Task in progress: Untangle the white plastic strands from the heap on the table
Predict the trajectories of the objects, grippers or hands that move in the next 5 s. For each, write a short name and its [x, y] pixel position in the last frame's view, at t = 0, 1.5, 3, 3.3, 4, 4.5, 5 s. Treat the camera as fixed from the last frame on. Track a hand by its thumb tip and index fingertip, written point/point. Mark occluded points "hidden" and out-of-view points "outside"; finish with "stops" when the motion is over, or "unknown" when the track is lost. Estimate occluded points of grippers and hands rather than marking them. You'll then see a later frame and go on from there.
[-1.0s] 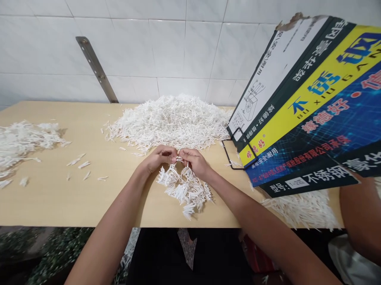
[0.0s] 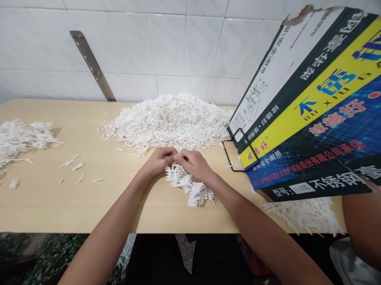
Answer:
tangled clump of white plastic strands: [190, 184] [193, 183] [194, 194] [189, 184] [189, 185] [192, 181] [185, 186]
left hand: [179, 157]/[175, 162] [180, 158]/[175, 163] [181, 166]/[178, 169] [180, 156]/[179, 159] [185, 158]/[178, 164] [184, 151]/[182, 158] [188, 157]/[187, 159]
right hand: [173, 158]/[181, 164] [176, 156]/[183, 163] [191, 163]/[197, 170] [183, 153]/[185, 159] [188, 147]/[187, 155] [181, 150]/[185, 159] [187, 145]/[187, 156]

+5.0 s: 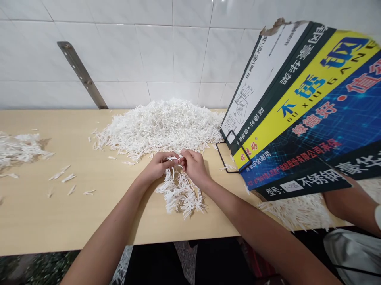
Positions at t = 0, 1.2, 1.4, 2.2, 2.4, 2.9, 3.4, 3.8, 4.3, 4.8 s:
left hand: [182, 161]/[182, 163] [172, 167]/[171, 170] [175, 164]/[174, 166] [173, 155]/[168, 163] [175, 158]/[170, 165] [176, 162]/[172, 169] [177, 164]/[172, 170] [177, 161]/[173, 168] stops
right hand: [181, 149]/[182, 161] [186, 146]/[184, 149] [177, 155]/[173, 151] [176, 156]/[177, 161] [178, 155]/[174, 152] [174, 158]/[172, 157] [182, 149]/[181, 145] [172, 160]/[174, 160] [177, 155]/[174, 149] [172, 159]/[176, 163]

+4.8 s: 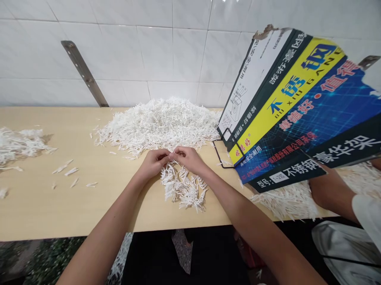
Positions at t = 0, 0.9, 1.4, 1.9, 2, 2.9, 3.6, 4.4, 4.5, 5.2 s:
tangled clump of white plastic strands: [183, 185] [180, 190] [180, 198] [173, 190] [171, 192] [172, 186] [172, 191] [171, 185] [171, 186] [175, 188]
left hand: [174, 157]/[172, 162] [177, 161]/[175, 163] [177, 166]/[175, 168] [171, 156]/[170, 150] [171, 154]/[170, 149] [170, 150]/[169, 152] [177, 156]/[166, 162] [174, 155]/[159, 163] [173, 155]/[159, 163] [176, 155]/[165, 164]
right hand: [170, 154]/[174, 158] [183, 142]/[185, 150] [194, 137]/[193, 143] [171, 158]/[172, 154] [172, 158]/[172, 157] [176, 150]/[175, 154] [174, 152]/[178, 155] [192, 136]/[189, 146] [188, 138]/[188, 140] [185, 140]/[182, 145]

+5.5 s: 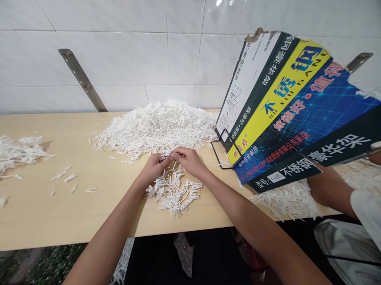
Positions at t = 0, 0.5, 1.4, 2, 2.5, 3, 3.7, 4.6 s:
left hand: [176, 157]/[161, 165] [176, 158]/[163, 165] [172, 156]/[159, 163] [175, 157]/[167, 157] [179, 157]/[166, 164] [172, 160]/[166, 167] [174, 163]/[163, 168] [175, 161]/[168, 169]
right hand: [173, 152]/[171, 156] [180, 145]/[176, 139] [189, 140]/[186, 141] [178, 148]/[178, 154] [184, 144]/[183, 153] [182, 144]/[180, 142] [193, 137]/[186, 147] [184, 142]/[181, 143]

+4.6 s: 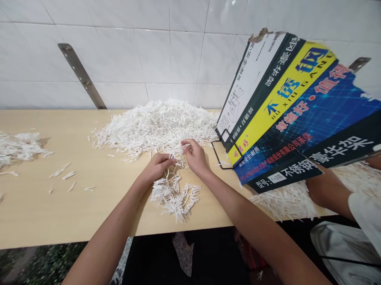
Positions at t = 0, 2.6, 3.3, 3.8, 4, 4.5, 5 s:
tangled clump of white plastic strands: [175, 196] [175, 188] [167, 174] [179, 172] [178, 168] [167, 173] [182, 164]
left hand: [176, 160]/[168, 167] [172, 156]/[170, 160] [161, 147]/[160, 136] [173, 158]/[174, 156] [164, 150]/[163, 148] [145, 140]/[138, 138] unknown

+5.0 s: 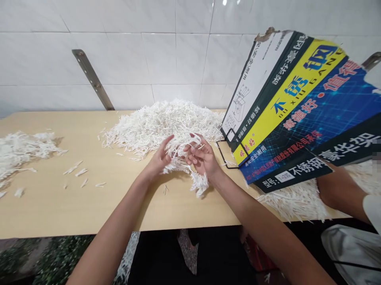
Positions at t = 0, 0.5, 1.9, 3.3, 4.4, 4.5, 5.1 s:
tangled clump of white plastic strands: [188, 162] [177, 163] [181, 158] [163, 179] hidden hidden [122, 196]
right hand: [189, 149]/[189, 135] [187, 152]/[180, 136] [184, 148]/[182, 145] [171, 179]/[172, 185] [177, 164]/[178, 147] [176, 166]/[177, 147] [185, 157]/[177, 152]

